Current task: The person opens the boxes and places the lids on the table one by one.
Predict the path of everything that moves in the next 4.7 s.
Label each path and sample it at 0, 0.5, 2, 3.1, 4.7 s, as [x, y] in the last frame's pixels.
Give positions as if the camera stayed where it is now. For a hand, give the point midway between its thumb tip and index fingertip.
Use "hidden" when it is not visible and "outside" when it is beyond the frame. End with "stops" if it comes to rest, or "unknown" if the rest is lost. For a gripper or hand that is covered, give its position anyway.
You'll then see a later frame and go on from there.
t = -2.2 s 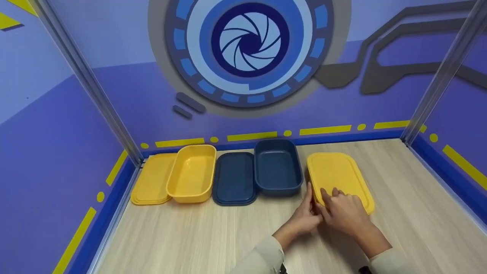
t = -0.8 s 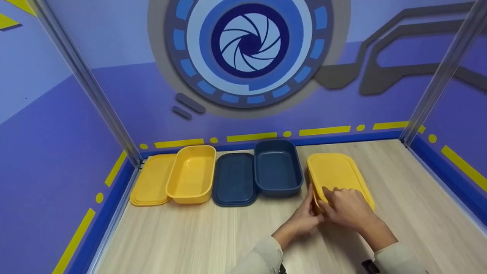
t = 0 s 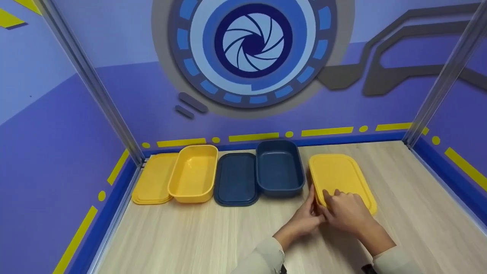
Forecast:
yellow plastic lid: [342, 181] [342, 181] [342, 181] [346, 170] [379, 177]
right hand: [324, 202] [324, 201] [324, 201] [342, 188] [403, 185]

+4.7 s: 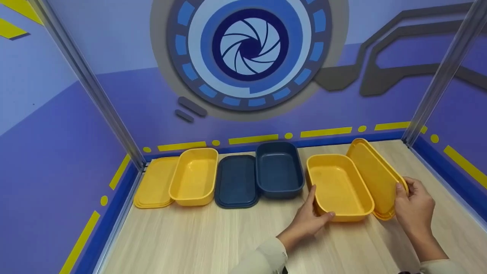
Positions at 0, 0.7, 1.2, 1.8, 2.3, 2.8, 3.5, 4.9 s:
yellow plastic lid: [378, 177] [389, 183] [392, 187] [389, 185] [389, 186] [388, 186] [387, 185] [372, 167]
yellow plastic box: [339, 187] [338, 187] [340, 187] [339, 187] [340, 187] [340, 187] [338, 185] [329, 168]
left hand: [326, 199] [327, 199] [326, 199] [326, 199] [326, 199] [325, 199] [326, 199] [322, 183]
right hand: [402, 183] [422, 198] [429, 210] [428, 207] unknown

